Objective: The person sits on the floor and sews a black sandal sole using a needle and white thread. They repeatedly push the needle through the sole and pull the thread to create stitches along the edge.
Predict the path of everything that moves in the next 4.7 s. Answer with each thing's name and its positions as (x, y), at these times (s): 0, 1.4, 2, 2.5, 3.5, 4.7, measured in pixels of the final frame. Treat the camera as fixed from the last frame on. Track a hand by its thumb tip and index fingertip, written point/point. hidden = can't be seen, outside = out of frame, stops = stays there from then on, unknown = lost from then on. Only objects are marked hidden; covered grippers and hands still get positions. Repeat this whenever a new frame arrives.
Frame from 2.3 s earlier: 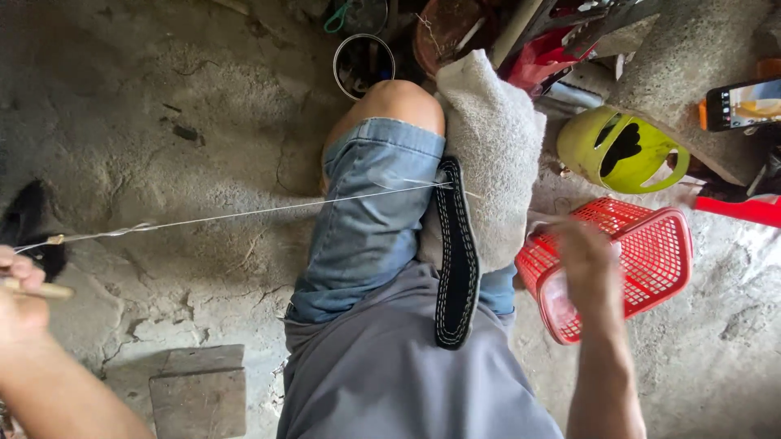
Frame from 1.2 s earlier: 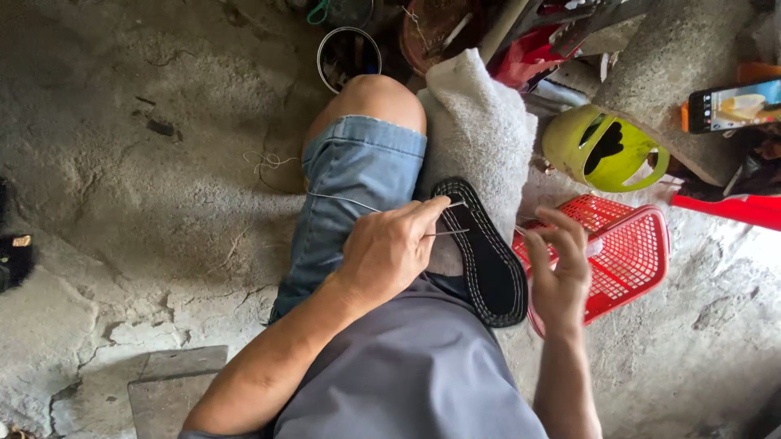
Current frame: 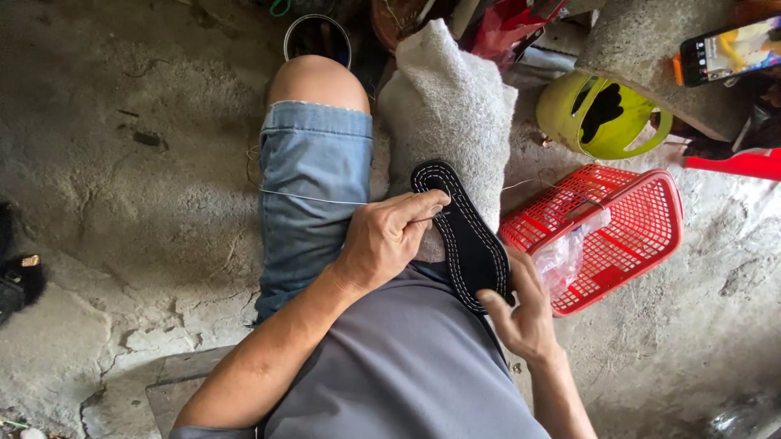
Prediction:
black sandal sole with white stitching: (465, 239) (528, 232) (539, 221) (538, 222) (537, 236) (520, 252)
wooden-handled sewing awl: (436, 216) hidden hidden (466, 199) (463, 196) (461, 192)
left hand: (436, 205)/(450, 197) (453, 205)/(470, 187) (372, 227)/(382, 192) (435, 227)/(458, 209) (434, 224)/(456, 203) (421, 224)/(456, 187)
right hand: (483, 294)/(494, 253) (488, 262)/(493, 237) (531, 218)/(520, 223) (529, 218)/(525, 216) (511, 222)/(506, 211) (497, 239)/(515, 222)

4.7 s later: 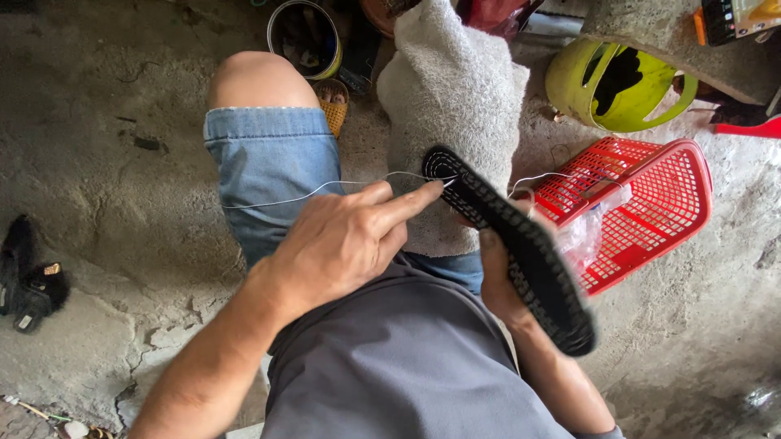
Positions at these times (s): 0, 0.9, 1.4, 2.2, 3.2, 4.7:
black sandal sole with white stitching: (515, 244) (415, 237) (375, 257) (388, 257) (371, 239) (371, 239)
wooden-handled sewing awl: (444, 185) (321, 192) (250, 196) (259, 203) (150, 233) (272, 258)
white thread: (330, 183) (330, 183) (432, 176) (402, 175) (309, 175) (330, 196)
left hand: (404, 222)/(438, 180) (370, 183)/(379, 187) (349, 190)/(371, 188) (359, 184)/(375, 186) (323, 207)/(263, 208) (303, 222)/(271, 259)
right hand: (490, 231)/(509, 212) (408, 233)/(416, 200) (476, 175)/(479, 162) (420, 202)/(416, 189) (416, 202)/(400, 166) (437, 225)/(434, 210)

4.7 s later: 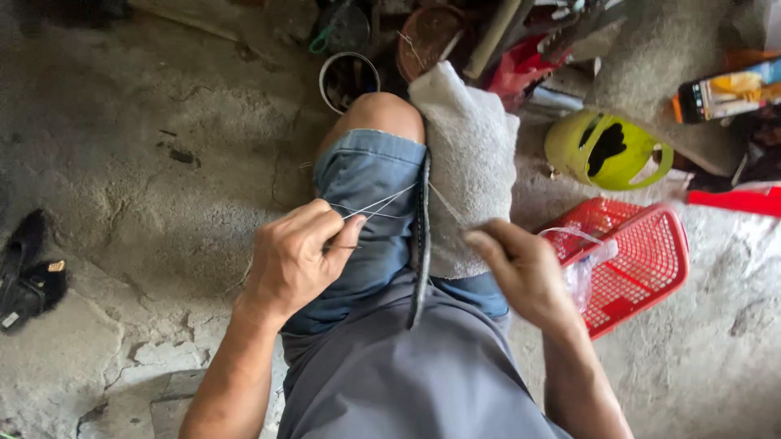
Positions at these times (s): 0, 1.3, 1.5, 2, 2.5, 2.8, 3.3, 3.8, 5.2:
black sandal sole with white stitching: (421, 241) (511, 247) (521, 245) (488, 218) (450, 223) (450, 223) (453, 222) (479, 220) (534, 212)
wooden-handled sewing awl: (332, 246) (415, 203) (427, 199) (112, 272) (248, 248) (318, 235) (420, 217) (452, 229) hidden
white thread: (381, 202) (461, 170) (470, 170) (275, 183) (247, 194) (371, 172) (358, 181) (372, 182) (372, 182)
left hand: (364, 217)/(329, 248) (447, 177)/(446, 182) (455, 178)/(457, 181) (82, 229)/(80, 242) (50, 216)/(55, 234) (287, 185)/(286, 178) (417, 196)/(412, 196) (436, 215)/(442, 195) (398, 222)/(411, 187)
right hand: (474, 236)/(468, 225) (480, 292)/(552, 243) (491, 292)/(567, 239) (475, 270)/(520, 209) (622, 200)/(612, 211) (527, 203)/(544, 188) (565, 246)/(540, 266) (495, 331)/(493, 255) (557, 232)/(551, 227)

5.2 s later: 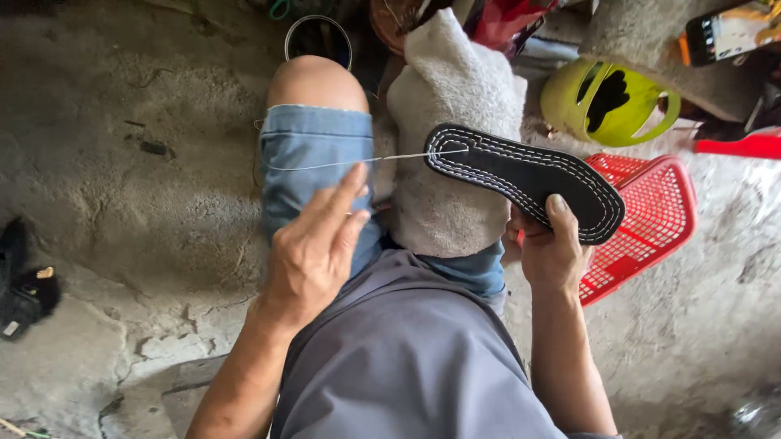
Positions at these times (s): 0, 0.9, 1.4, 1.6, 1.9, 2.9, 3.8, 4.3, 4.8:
black sandal sole with white stitching: (527, 180) (522, 193) (487, 222) (456, 224) (451, 226) (401, 242) (414, 221) (417, 221) (423, 224)
wooden-handled sewing awl: hidden (458, 164) (435, 159) (414, 159) hidden hidden (289, 179) (301, 190) hidden
white thread: (360, 161) (360, 161) (360, 161) (360, 161) (360, 161) (409, 183) (425, 176) (362, 171) (353, 159)
left hand: (367, 212)/(377, 172) (417, 202)/(452, 165) (387, 198)/(426, 157) (377, 195)/(409, 157) (377, 186)/(417, 151) (359, 179)/(377, 183) (384, 173)/(394, 157) (396, 191)/(330, 183) (368, 190)/(349, 213)
right hand: (550, 203)/(543, 197) (554, 205)/(576, 179) (477, 214)/(510, 207) (452, 217)/(478, 216) (440, 222)/(452, 215) (423, 172)/(429, 170) (430, 199)/(422, 150) (434, 189)/(415, 160) (466, 240)/(441, 205)

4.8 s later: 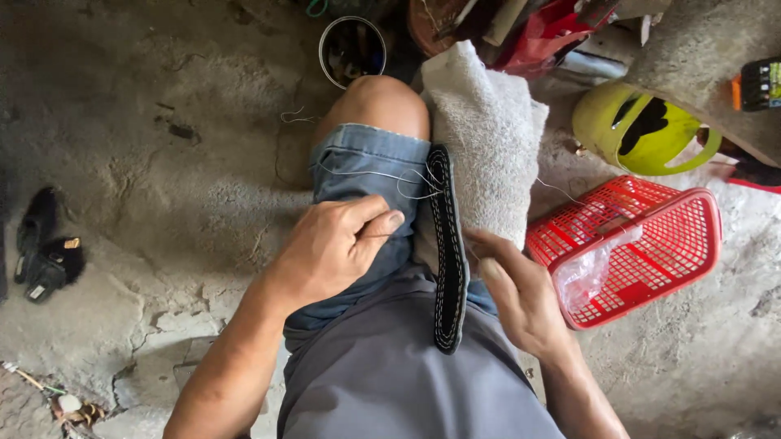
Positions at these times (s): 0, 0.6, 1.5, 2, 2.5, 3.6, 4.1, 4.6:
black sandal sole with white stitching: (448, 249) (440, 241) (494, 244) (454, 245) (454, 245) (459, 244) (486, 229) (508, 222)
wooden-handled sewing awl: hidden hidden hidden (66, 325) hidden (443, 246) (455, 231) (449, 233)
white thread: (384, 177) (339, 189) (470, 234) (276, 210) (358, 205) (345, 212) stops
left hand: (398, 215)/(376, 234) (428, 229)/(411, 244) (434, 257)/(445, 255) (67, 260)/(73, 250) (272, 201)/(275, 195) (435, 235)/(450, 204) (438, 228)/(455, 188) (434, 219)/(448, 191)
right hand: (490, 272)/(468, 231) (430, 289)/(445, 208) (525, 292)/(489, 249) (481, 290)/(476, 240) (524, 227)/(539, 202) (466, 354)/(476, 273) (495, 303)/(510, 239) (523, 258)/(518, 265)

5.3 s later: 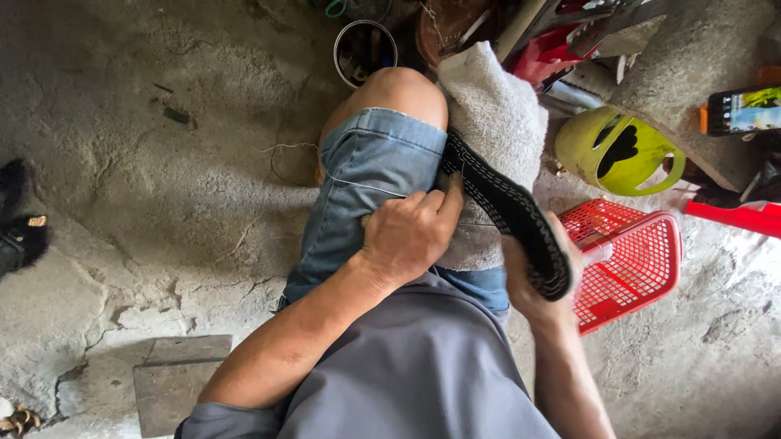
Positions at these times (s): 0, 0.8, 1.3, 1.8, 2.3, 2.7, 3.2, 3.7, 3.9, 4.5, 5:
black sandal sole with white stitching: (510, 210) (554, 206) (554, 207) (526, 220) (494, 213) (462, 227) (459, 232) (455, 225) (470, 206) (452, 208) (452, 205)
wooden-handled sewing awl: (473, 201) (493, 180) (494, 176) (482, 165) (462, 165) (447, 165) (451, 171) (339, 158) (347, 152) (373, 183) (437, 171)
white thread: (366, 187) (366, 187) (366, 187) (366, 187) (366, 187) (366, 187) (476, 193) (473, 181) (487, 168) (472, 194) (453, 167)
left hand: (445, 206)/(457, 186) (452, 214)/(485, 180) (454, 207)/(487, 177) (433, 197)/(477, 163) (431, 184)/(470, 159) (416, 170)/(433, 164) (418, 170)/(441, 166) (426, 170)/(433, 174) (446, 158)/(437, 163) (418, 196)/(351, 181) (432, 172)/(425, 171)
right hand: (505, 234)/(517, 224) (544, 214)/(520, 229) (546, 213)/(530, 213) (514, 221)/(505, 206) (491, 227)/(501, 186) (508, 237)/(511, 217) (486, 217)/(486, 209) (471, 205)/(474, 172) (486, 195)/(503, 144) (493, 241)/(493, 243) (421, 288)/(479, 216)

